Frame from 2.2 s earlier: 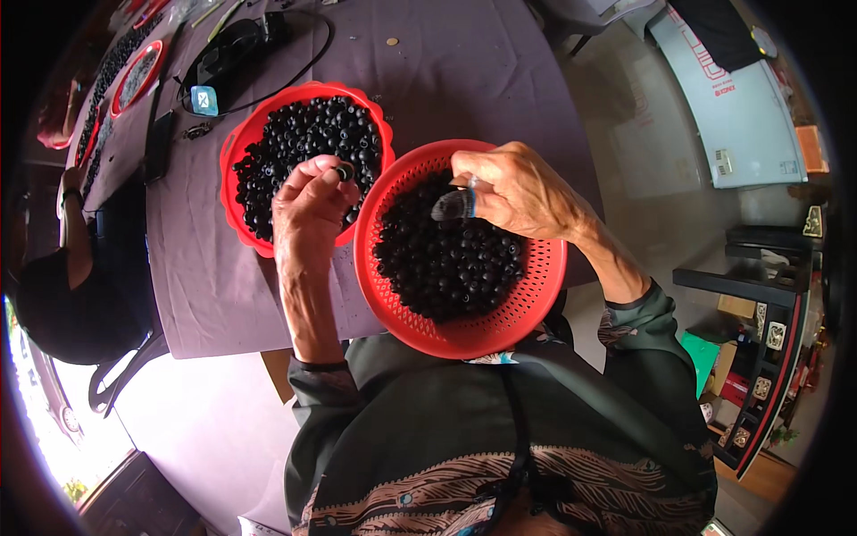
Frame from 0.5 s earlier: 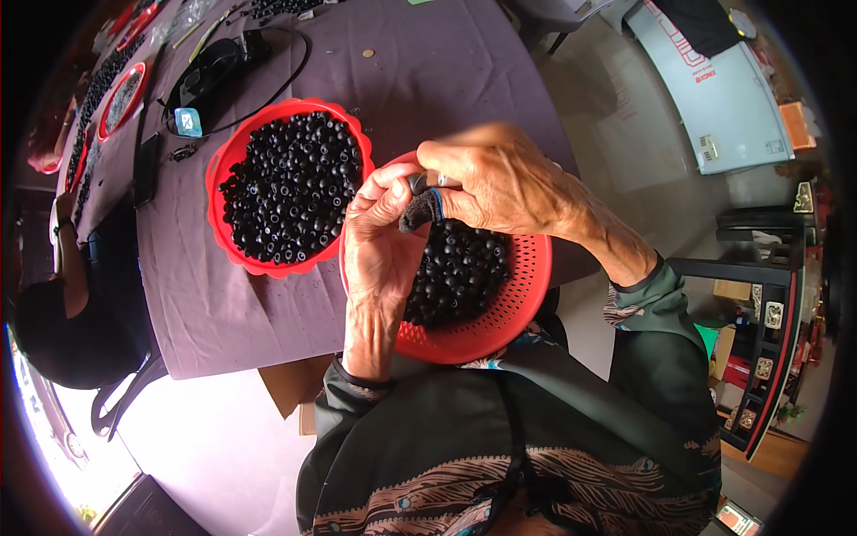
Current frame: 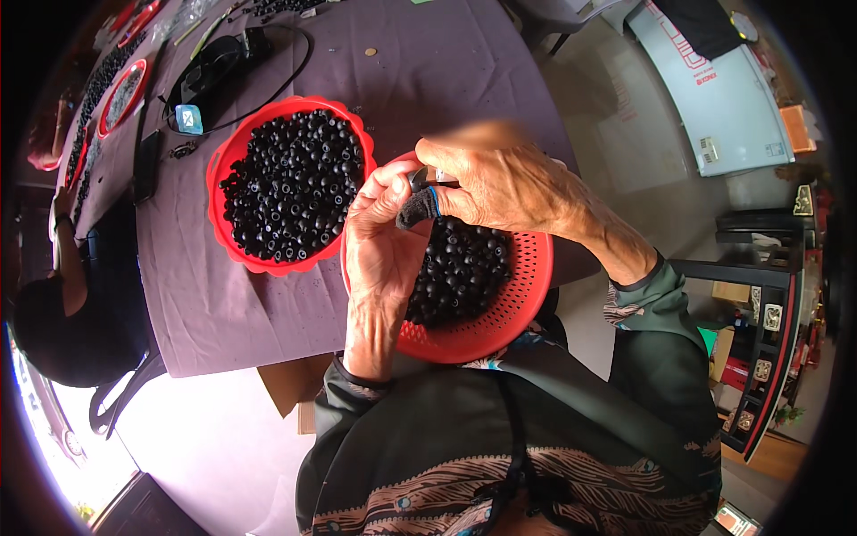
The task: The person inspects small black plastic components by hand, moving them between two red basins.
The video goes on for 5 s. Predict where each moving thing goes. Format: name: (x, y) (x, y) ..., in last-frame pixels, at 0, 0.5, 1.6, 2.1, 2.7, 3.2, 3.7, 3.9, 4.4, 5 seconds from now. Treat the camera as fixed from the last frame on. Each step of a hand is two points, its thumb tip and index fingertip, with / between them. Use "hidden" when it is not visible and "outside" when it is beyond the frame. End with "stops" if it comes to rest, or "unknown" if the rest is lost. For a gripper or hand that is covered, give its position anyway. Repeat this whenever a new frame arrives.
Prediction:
left hand: (393, 186)/(402, 164) (396, 187)/(405, 163) (398, 173)/(407, 158) (409, 191)/(406, 166) (408, 191)/(403, 169) (406, 192)/(401, 173) (408, 192)/(405, 169) (401, 193)/(398, 170) (439, 221)/(437, 206) (282, 208)/(275, 193)
right hand: (436, 191)/(453, 171) (430, 195)/(451, 166) (455, 179)/(415, 159) (448, 200)/(463, 167) (443, 199)/(459, 171) (447, 196)/(452, 178) (444, 198)/(459, 171) (436, 199)/(455, 175) (446, 192)/(465, 172) (463, 201)/(477, 183)

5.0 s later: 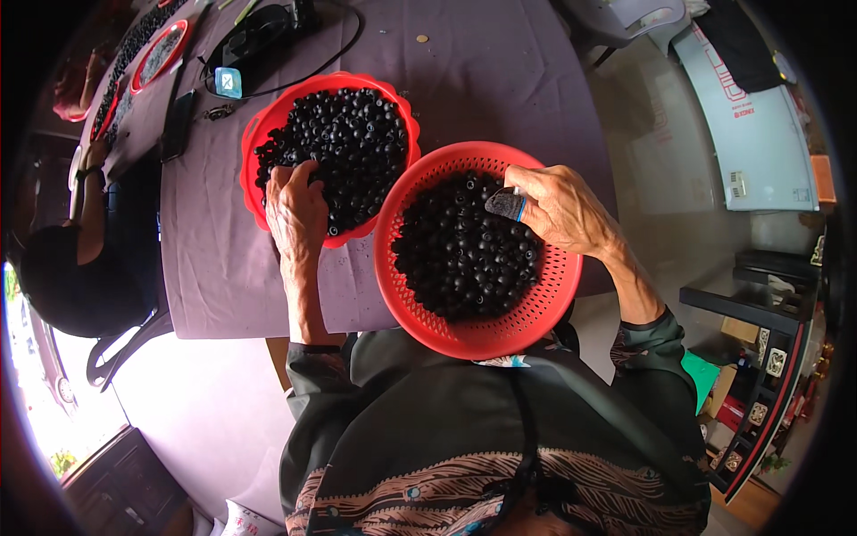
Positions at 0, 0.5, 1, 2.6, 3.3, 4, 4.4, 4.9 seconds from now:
small trimming knife: hidden (483, 174) (485, 160) (497, 193) stops
small black plastic cap: hidden (364, 165) (462, 170) (474, 189) stops
left hand: (315, 184)/(310, 167) (351, 170)/(356, 154) (443, 173)/(457, 145) (464, 196)/(461, 169) (467, 195)/(465, 173) (471, 199)/(467, 175) stops
right hand: (502, 204)/(518, 187) (478, 192)/(492, 177) (500, 164)/(505, 158) (496, 199)/(500, 179) (499, 199)/(509, 175) (495, 202)/(510, 176) (505, 203)/(506, 180) (496, 203)/(505, 180)

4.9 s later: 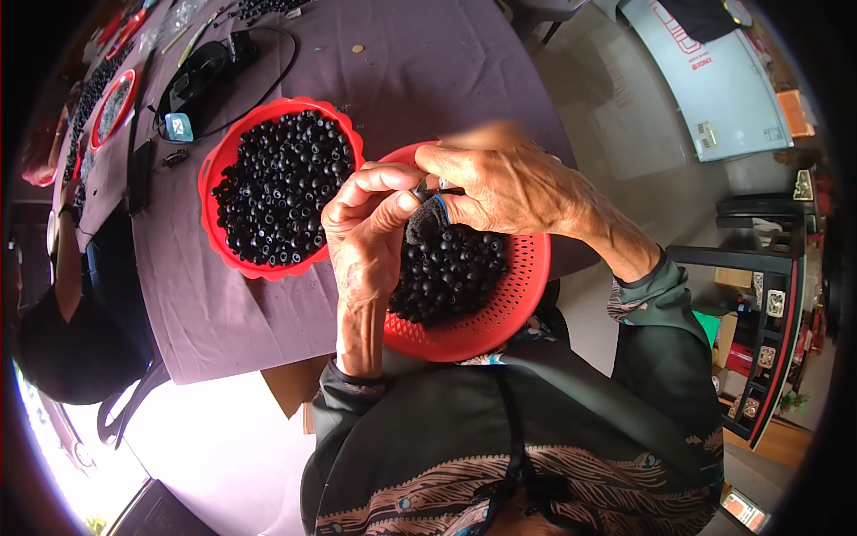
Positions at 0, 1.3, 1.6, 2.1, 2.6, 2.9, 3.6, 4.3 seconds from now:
left hand: (418, 202)/(405, 179) (415, 203)/(405, 181) (415, 200)/(405, 178) (419, 200)/(410, 178) (417, 196)/(408, 178) (418, 197)/(409, 175) (386, 225)/(388, 209) (293, 214)/(294, 212)
right hand: (445, 200)/(450, 175) (456, 199)/(447, 176) (456, 198)/(445, 175) (456, 195)/(454, 178) (448, 201)/(446, 175) (451, 197)/(444, 176) (475, 194)/(481, 180) (451, 198)/(454, 182)

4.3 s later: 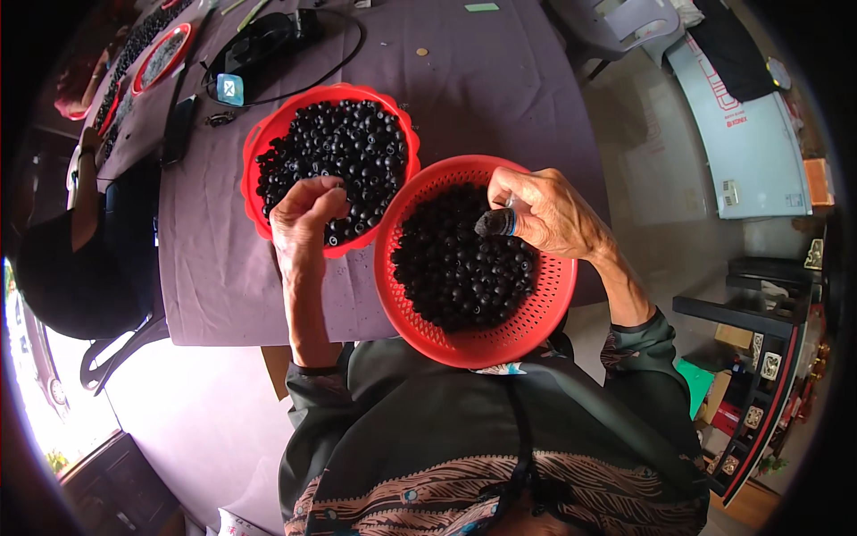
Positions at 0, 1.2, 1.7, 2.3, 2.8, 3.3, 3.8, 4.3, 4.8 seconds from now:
small trimming knife: hidden (492, 189) (491, 190) (496, 193) (493, 195) (494, 196) (499, 204) (498, 211) (463, 181)
left hand: (336, 199)/(337, 197) (450, 186)/(454, 163) (453, 184)/(458, 164) (454, 186)/(459, 164) (451, 187)/(458, 168) (447, 191)/(455, 167) (474, 209)/(472, 195) (364, 187)/(359, 177) (394, 163)/(410, 146)
right hand: (498, 215)/(504, 200) (488, 200)/(508, 179) (484, 203)/(507, 182) (481, 202)/(509, 180) (483, 205)/(507, 183) (479, 207)/(506, 186) (504, 209)/(513, 193) (509, 218)/(513, 206) (465, 192)/(485, 174)

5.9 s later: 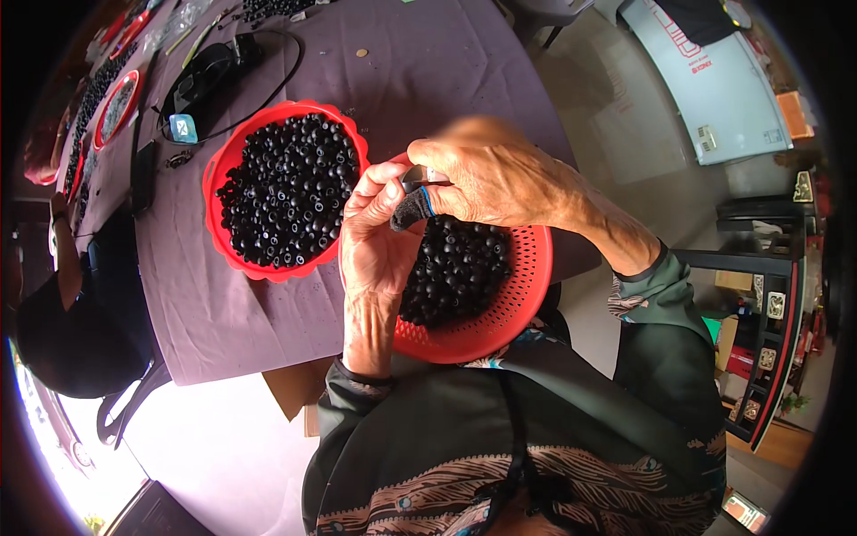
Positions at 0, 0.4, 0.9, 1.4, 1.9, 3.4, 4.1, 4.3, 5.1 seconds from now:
small black plastic cap: hidden hidden hidden hidden hidden hidden (391, 175) (402, 179) (411, 182)
left hand: (385, 185)/(390, 167) (380, 188)/(387, 167) (386, 185)/(393, 168) (388, 186)/(389, 166) (391, 185)/(396, 164) (316, 206)/(320, 195) (360, 178)/(374, 157) (372, 180)/(382, 157) (394, 182)/(397, 174)
right hand: (437, 193)/(449, 175) (432, 195)/(443, 172) (433, 193)/(446, 167) (428, 191)/(445, 163) (428, 188)/(444, 162) (450, 211)/(458, 189) (419, 193)/(434, 166) (422, 195)/(441, 168) (438, 193)/(420, 172)

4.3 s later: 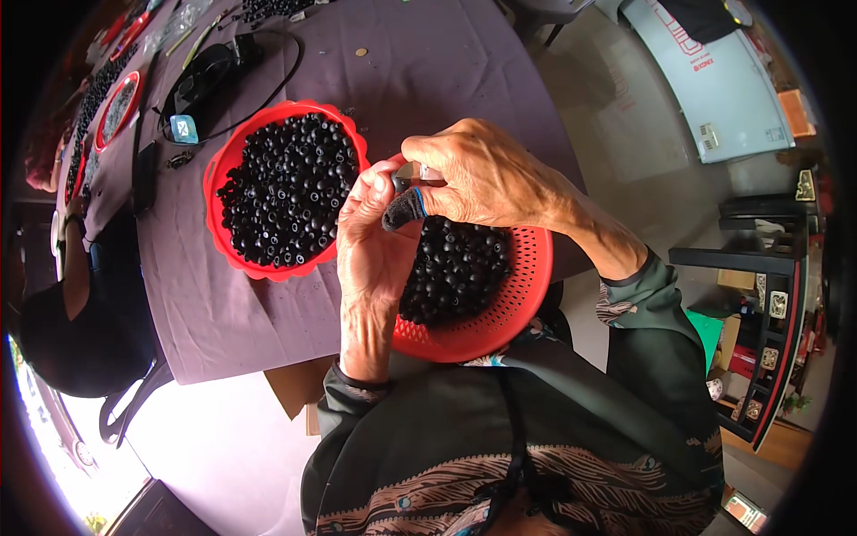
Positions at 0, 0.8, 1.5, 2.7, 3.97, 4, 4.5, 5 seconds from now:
left hand: (371, 182)/(381, 160) (392, 185)/(395, 176) (390, 183)/(401, 172) (389, 186)/(396, 175) (387, 193)/(393, 168) (387, 194)/(392, 169) (386, 192)/(395, 172) (428, 218)/(428, 208)
right hand: (420, 197)/(439, 170) (437, 194)/(418, 173) (435, 197)/(439, 176) (430, 195)/(436, 171) (427, 200)/(436, 173) (426, 201)/(436, 174) (425, 195)/(433, 177) (427, 201)/(452, 172)

